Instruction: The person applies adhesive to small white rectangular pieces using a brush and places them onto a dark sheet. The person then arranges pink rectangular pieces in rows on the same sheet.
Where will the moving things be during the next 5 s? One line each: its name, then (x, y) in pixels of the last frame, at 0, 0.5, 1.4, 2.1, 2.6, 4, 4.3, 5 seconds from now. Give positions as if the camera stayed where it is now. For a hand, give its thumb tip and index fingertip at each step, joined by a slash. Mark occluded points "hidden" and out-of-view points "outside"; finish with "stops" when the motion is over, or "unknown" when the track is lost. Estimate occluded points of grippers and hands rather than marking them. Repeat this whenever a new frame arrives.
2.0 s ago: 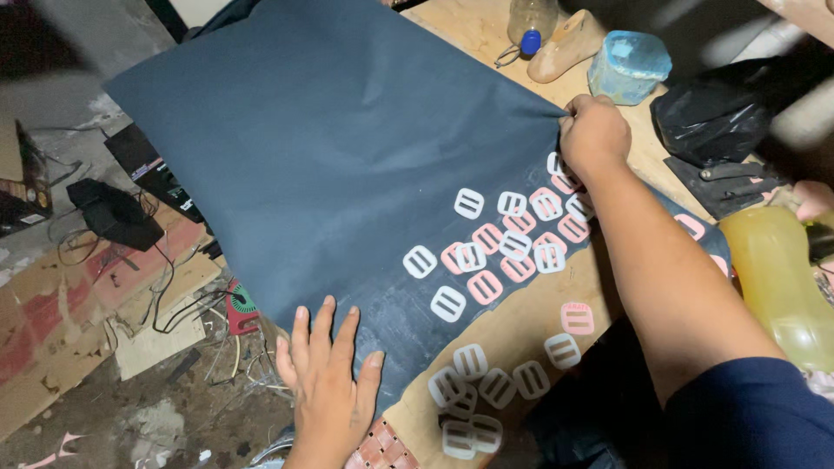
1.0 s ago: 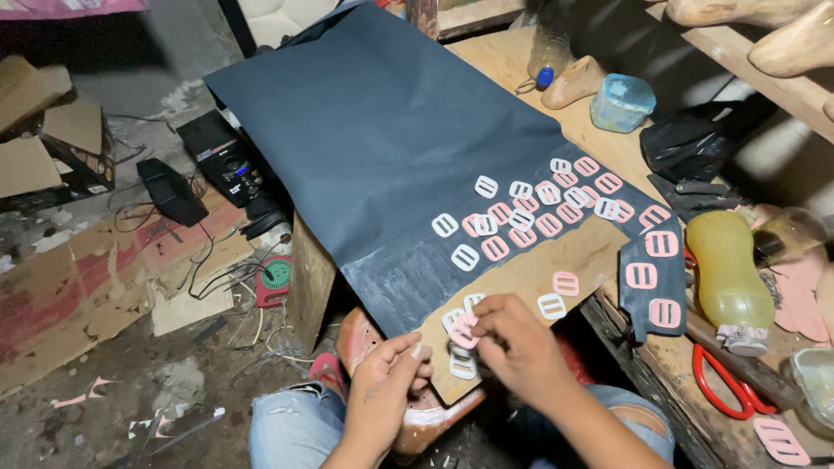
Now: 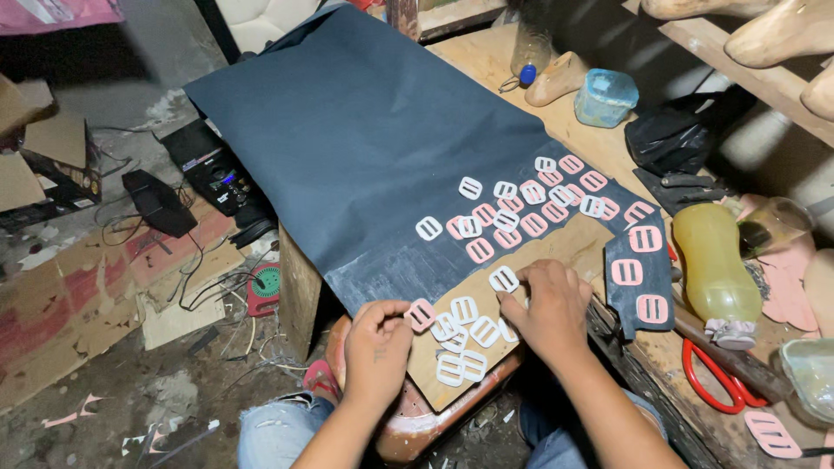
pink slotted buckle piece: (420, 314) (451, 264) stops
pink slotted buckle piece: hidden hidden hidden hidden hidden (433, 332) (449, 333) (427, 285)
left hand: (406, 321)/(407, 307) (435, 266)/(435, 261) (431, 270)/(434, 268) (434, 267)/(434, 266) (425, 305)/(423, 294) (437, 346)/(420, 318) (445, 359)/(434, 317) (428, 305)/(422, 293)
right hand: (498, 298)/(517, 275) (518, 304)/(524, 289) (511, 312)/(518, 297) (463, 308)/(452, 278) (466, 303)/(452, 276) (466, 342)/(457, 334) (464, 332)/(466, 319) (486, 313)/(486, 296)

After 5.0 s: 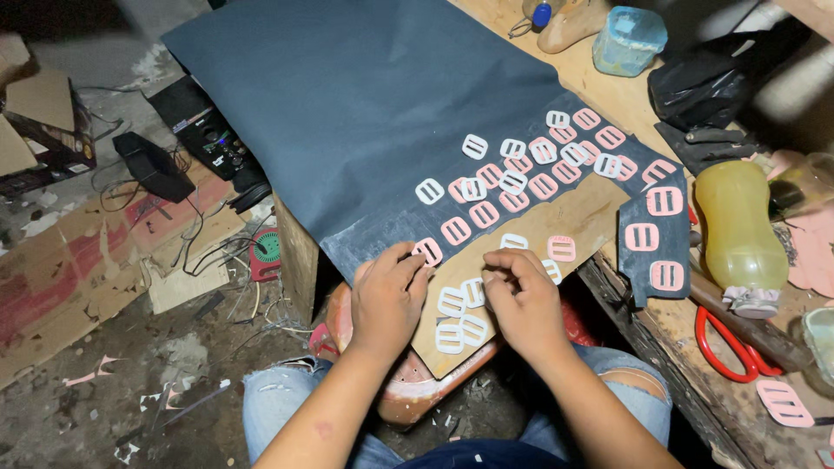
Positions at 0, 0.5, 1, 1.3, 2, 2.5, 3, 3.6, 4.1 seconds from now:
white slotted buckle piece: hidden hidden hidden hidden hidden (459, 274) (485, 264) (494, 259) hidden
left hand: (429, 272)/(423, 259) (431, 272)/(423, 261) (431, 273)/(423, 261) (431, 274)/(424, 263) (421, 286)/(424, 254) (408, 268)/(413, 251) (449, 329)/(449, 314) (451, 300)/(447, 287) (445, 299)/(442, 290)
right hand: (490, 279)/(490, 262) (491, 292)/(491, 277) (486, 297)/(485, 284) (474, 293)/(471, 275) (449, 304)/(451, 277) (449, 280)/(464, 269) (477, 269)/(493, 263) (496, 264)/(505, 264) (467, 300)/(469, 275)

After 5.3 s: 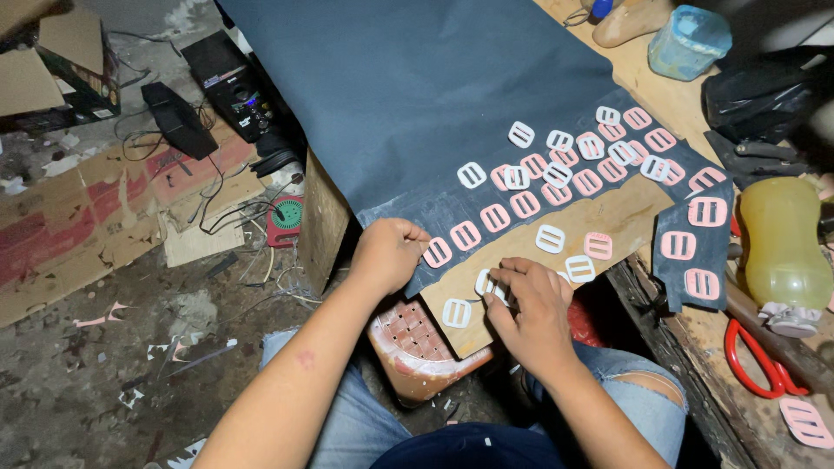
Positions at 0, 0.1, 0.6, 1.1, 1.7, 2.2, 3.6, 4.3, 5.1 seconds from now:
pink slotted buckle piece: (456, 313) (456, 313) (456, 313) (456, 313) (456, 313) (460, 312) (424, 270) stops
left hand: (426, 245)/(426, 244) (426, 245)/(427, 244) (428, 247)/(428, 247) (423, 245)/(427, 245) (397, 267)/(388, 259) (442, 323)/(436, 301) (402, 277)/(393, 259) (406, 282)/(399, 267) (405, 283)/(399, 268)
right hand: (489, 301)/(494, 272) (488, 300)/(493, 272) (472, 299)/(476, 271) (435, 302)/(439, 262) (476, 291)/(479, 261) (486, 299)/(500, 260) (442, 272)/(455, 267) stops

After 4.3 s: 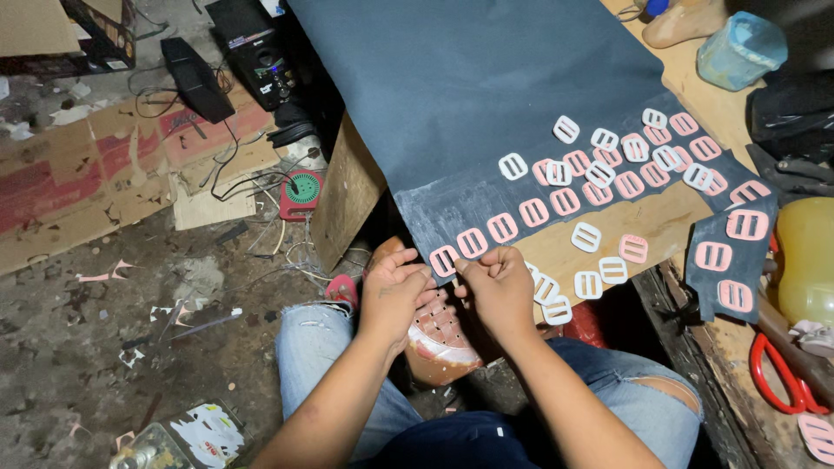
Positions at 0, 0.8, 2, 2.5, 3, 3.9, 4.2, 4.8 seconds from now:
left hand: (426, 268)/(419, 253) (424, 269)/(418, 253) (436, 261)/(427, 251) (441, 256)/(441, 257) (439, 259)/(440, 257) (441, 281)/(412, 248) (453, 302)/(447, 276) (466, 264)/(462, 220)
right hand: (462, 262)/(483, 261) (460, 263)/(478, 262) (473, 263)/(477, 260) (467, 265)/(474, 255) (457, 261)/(474, 255) (525, 302)/(552, 273) (498, 285)/(522, 256) (493, 245)/(496, 220)

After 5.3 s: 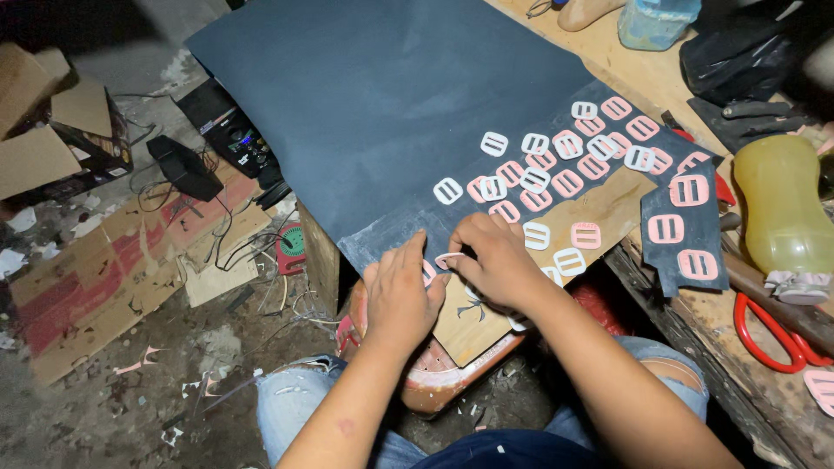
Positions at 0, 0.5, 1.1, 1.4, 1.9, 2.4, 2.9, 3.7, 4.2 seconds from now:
pink slotted buckle piece: (450, 259) (495, 262) (437, 260) (444, 253) stops
left hand: (443, 282)/(419, 231) (443, 286)/(429, 255) (423, 256)/(418, 248) (433, 243)/(431, 241) (435, 243)/(432, 243) (435, 244)/(432, 242) (433, 244)/(431, 240) (427, 281)/(422, 260) (418, 262)/(410, 247)
right hand: (451, 262)/(459, 251) (501, 266)/(500, 248) (480, 259)/(478, 244) (484, 255)/(481, 239) (485, 256)/(480, 237) (485, 255)/(480, 236) (452, 260)/(480, 239) (452, 257)/(438, 244) (450, 254)/(440, 243)

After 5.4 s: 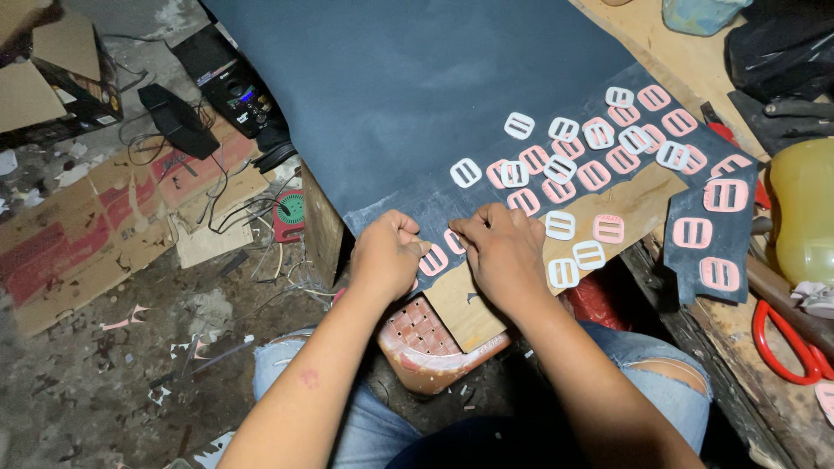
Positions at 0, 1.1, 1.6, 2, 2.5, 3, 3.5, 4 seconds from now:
white slotted buckle piece: (494, 272) (494, 272) (494, 272) (494, 272) (494, 272) (498, 272) (493, 255) (499, 257)
left hand: (426, 245)/(414, 234) (418, 247)/(410, 233) (382, 281)/(358, 257) (348, 283)/(316, 270) (335, 286)/(317, 278) (339, 284)/(322, 272) (444, 291)/(447, 264) (400, 216)/(384, 194)
right hand: (462, 239)/(452, 226) (434, 259)/(445, 230) (623, 327)/(626, 318) (633, 315)/(619, 310) (567, 342)/(574, 329) (493, 292)/(502, 260) (493, 276)/(504, 256) (505, 255)/(514, 234)

